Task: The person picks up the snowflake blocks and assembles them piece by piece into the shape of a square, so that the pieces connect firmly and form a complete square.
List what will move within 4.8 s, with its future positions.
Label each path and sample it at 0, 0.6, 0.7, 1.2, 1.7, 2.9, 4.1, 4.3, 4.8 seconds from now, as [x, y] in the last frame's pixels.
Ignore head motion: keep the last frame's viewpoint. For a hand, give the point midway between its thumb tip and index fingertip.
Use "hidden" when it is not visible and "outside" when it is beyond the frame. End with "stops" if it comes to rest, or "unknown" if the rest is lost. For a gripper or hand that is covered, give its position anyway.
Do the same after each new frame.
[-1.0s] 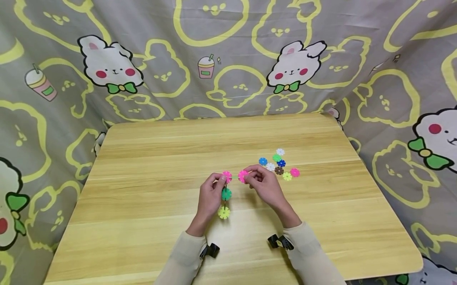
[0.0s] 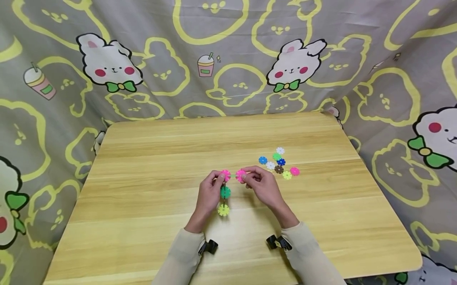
multicolored snowflake block chain: [226, 192] [226, 192] [227, 193] [221, 187] stops
pink snowflake block: [295, 171] [295, 171] [295, 171] [295, 171] [295, 169] [281, 169] [243, 176] stops
right hand: [242, 175] [241, 175] [241, 175] [243, 174] [287, 168] [281, 169] [244, 179] stops

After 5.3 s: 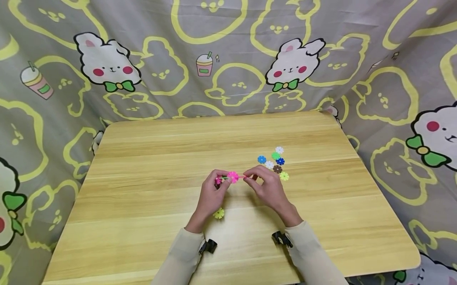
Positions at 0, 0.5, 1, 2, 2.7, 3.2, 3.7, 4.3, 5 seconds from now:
yellow snowflake block: [284, 176] [284, 176] [283, 177] [284, 176] [271, 173] [254, 173] [249, 176] stops
right hand: [245, 179] [268, 168] [286, 167] [288, 177] [272, 172] [256, 172] [250, 174] stops

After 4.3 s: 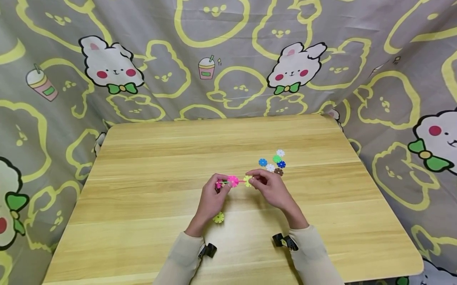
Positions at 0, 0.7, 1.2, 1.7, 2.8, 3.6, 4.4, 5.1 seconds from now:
multicolored snowflake block chain: [218, 188] [220, 188] [217, 186] [228, 193] [228, 208] [225, 208] stops
pink snowflake block: [233, 181] [234, 180] [230, 177] [234, 178] [229, 191] stops
pink snowflake block: [241, 181] [242, 180] [238, 176] [242, 174] [230, 183] [224, 182] stops
yellow snowflake block: [248, 181] [249, 179] [246, 174] [248, 171] [231, 174] [226, 173] stops
yellow snowflake block: hidden hidden hidden hidden hidden [269, 176] [268, 178] [239, 176]
left hand: [231, 182] [232, 181] [228, 178] stops
right hand: [248, 178] [249, 177] [246, 173] [250, 170] [251, 170] [272, 174] [268, 179] [241, 178]

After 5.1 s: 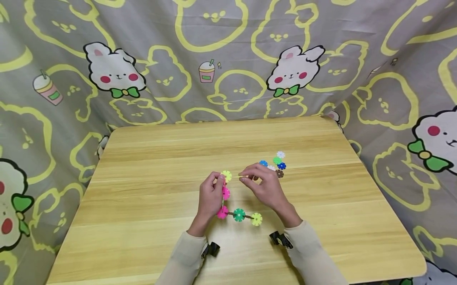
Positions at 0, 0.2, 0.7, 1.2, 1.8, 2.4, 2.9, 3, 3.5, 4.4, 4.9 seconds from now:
yellow snowflake block: [239, 177] [237, 176] [235, 176] [235, 178] [235, 179] [235, 178] [236, 178] [234, 177] stops
right hand: [240, 179] [239, 179] [237, 179] [237, 180] [236, 181] [236, 181] [237, 180] [242, 177] [276, 168] [279, 176] [274, 179]

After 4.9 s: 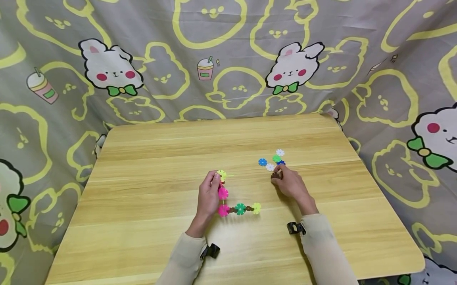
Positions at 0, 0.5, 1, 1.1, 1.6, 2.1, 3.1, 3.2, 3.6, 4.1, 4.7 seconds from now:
brown snowflake block: [276, 173] [250, 172] [243, 174] stops
left hand: [221, 176] [221, 176] [223, 176] [223, 176] [225, 177] [227, 178] [225, 178] [225, 177] [229, 176] stops
right hand: [274, 177] [250, 172] [243, 173] [242, 173] [242, 175] [242, 176] [239, 177] [239, 177] [241, 174] stops

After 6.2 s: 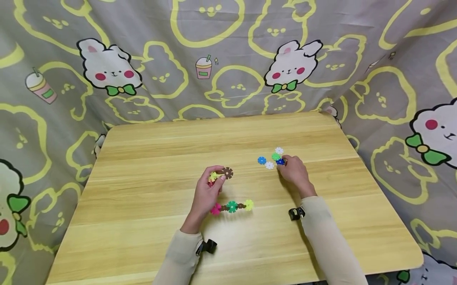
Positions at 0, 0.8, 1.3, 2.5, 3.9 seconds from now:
dark blue snowflake block: [281, 162] [269, 166] [244, 172] [241, 177] [236, 175]
right hand: [281, 161] [271, 168] [246, 174] [241, 179] [274, 160]

